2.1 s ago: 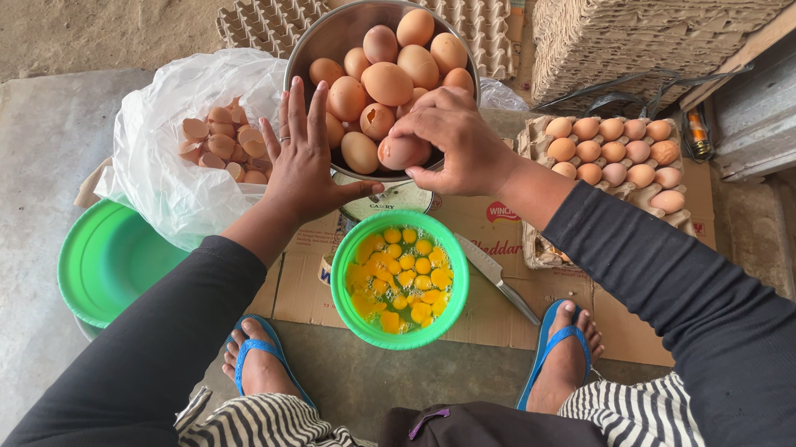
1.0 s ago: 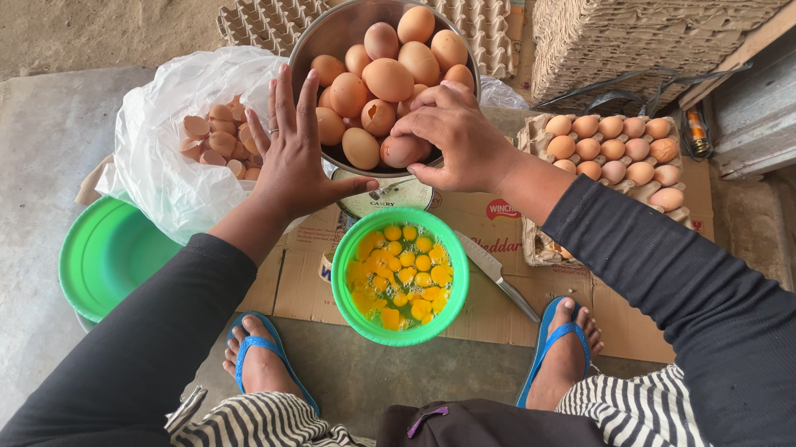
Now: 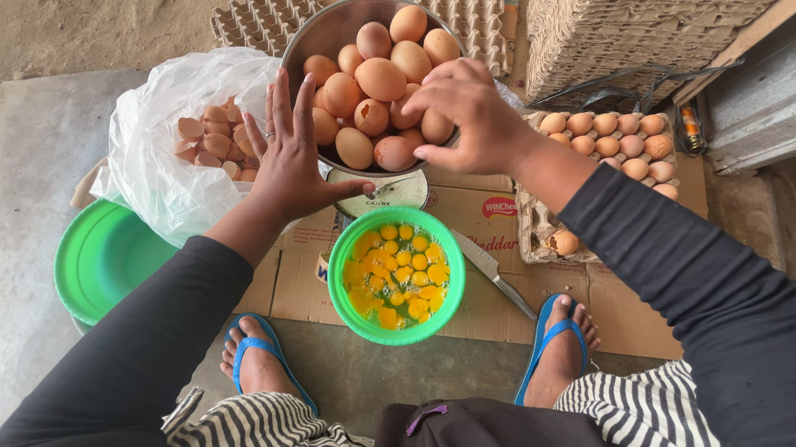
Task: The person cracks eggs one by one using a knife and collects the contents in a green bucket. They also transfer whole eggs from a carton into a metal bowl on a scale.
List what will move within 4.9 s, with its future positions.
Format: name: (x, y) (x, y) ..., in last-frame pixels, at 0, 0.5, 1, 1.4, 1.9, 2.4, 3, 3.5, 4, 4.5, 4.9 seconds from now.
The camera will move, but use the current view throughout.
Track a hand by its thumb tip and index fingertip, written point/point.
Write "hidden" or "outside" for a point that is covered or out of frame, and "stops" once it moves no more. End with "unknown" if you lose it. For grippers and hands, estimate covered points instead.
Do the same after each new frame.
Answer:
pinkish cracked egg: (394, 153) (394, 153) (394, 153) (394, 153) (394, 153) (394, 153) (394, 153) (394, 153) (403, 153) (411, 146) (416, 143)
pinkish-brown egg: (665, 192) (665, 192) (665, 192) (669, 191) (665, 123) (451, 48) (447, 67) (443, 74) stops
left hand: (374, 194)/(306, 78) (369, 190)/(300, 75) (350, 187)/(274, 74) (356, 191)/(281, 71) (362, 201)/(287, 73) (357, 216)/(279, 87) (357, 215)/(280, 87) (362, 216)/(287, 87) (363, 218)/(288, 85) (364, 218)/(289, 87) (364, 219)/(294, 89)
right hand: (421, 155)/(412, 116) (572, 77)/(584, 49) (674, 166)/(704, 154) (649, 198)/(676, 195) (646, 129)/(670, 121) (449, 67)/(456, 26) (434, 87)/(452, 44) (436, 99)/(449, 53) (406, 177)/(398, 137) (413, 167)/(410, 130) (417, 167)/(415, 129)

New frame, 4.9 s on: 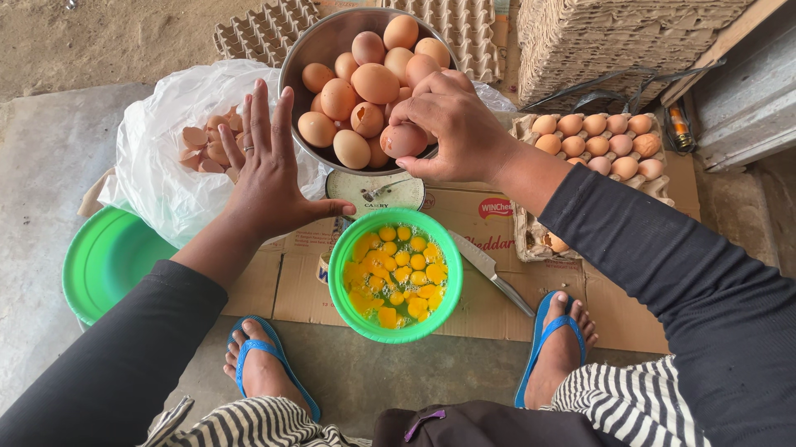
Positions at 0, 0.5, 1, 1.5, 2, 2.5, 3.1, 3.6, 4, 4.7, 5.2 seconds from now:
pinkish cracked egg: (403, 140) (393, 155) (392, 153) stops
green bowl of egg yolks: (396, 276) (396, 276) (396, 276) (396, 276) (401, 274) (356, 273) (304, 263) (311, 267) stops
green plastic bowl: (127, 266) (127, 266) (127, 266) (127, 266) (127, 266) (127, 257) (115, 255) (170, 277) (445, 310) (457, 286) (457, 286)
steel kitchen knife: (493, 273) (493, 273) (493, 273) (493, 273) (493, 273) (493, 273) (493, 273) (469, 246) (486, 239) (531, 258) (581, 232)
left hand: (355, 215)/(283, 91) (354, 214)/(282, 91) (355, 215)/(283, 91) (331, 207)/(248, 84) (155, 282)/(100, 271) (110, 318)/(113, 324) (108, 312)/(111, 310) (80, 346)/(95, 335) (367, 311)/(368, 305) (422, 262)/(394, 266) (378, 105)/(389, 59)
right hand: (404, 163)/(400, 126) (397, 175)/(388, 139) (398, 175)/(388, 137) (413, 190)/(421, 169) (453, 265)/(455, 243) (414, 273)/(413, 253) (362, 282)/(373, 259) (453, 277)/(460, 255) (500, 265)/(504, 267) (544, 275)/(544, 274) (590, 264)/(595, 266)

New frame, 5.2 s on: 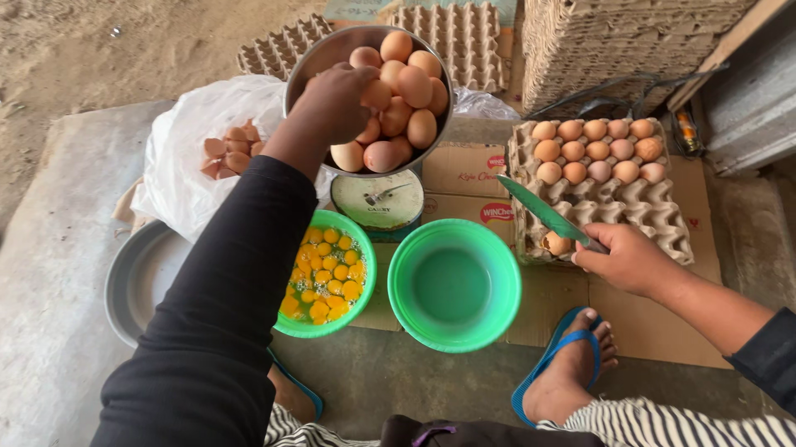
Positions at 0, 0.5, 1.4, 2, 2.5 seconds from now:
light brown egg: (374, 94) (466, 198) (467, 243) (468, 261) hidden
steel kitchen knife: (566, 227) (552, 201) (474, 195) (469, 213) (478, 214)
left hand: (369, 115)/(378, 74) (465, 207)/(456, 189) (466, 248)/(468, 233) (471, 267)/(466, 263) (449, 266)/(463, 241)
right hand: (575, 258)/(581, 260) (559, 236)/(557, 250) (490, 257)/(493, 239) (476, 270)/(467, 248) (484, 261)/(476, 239)

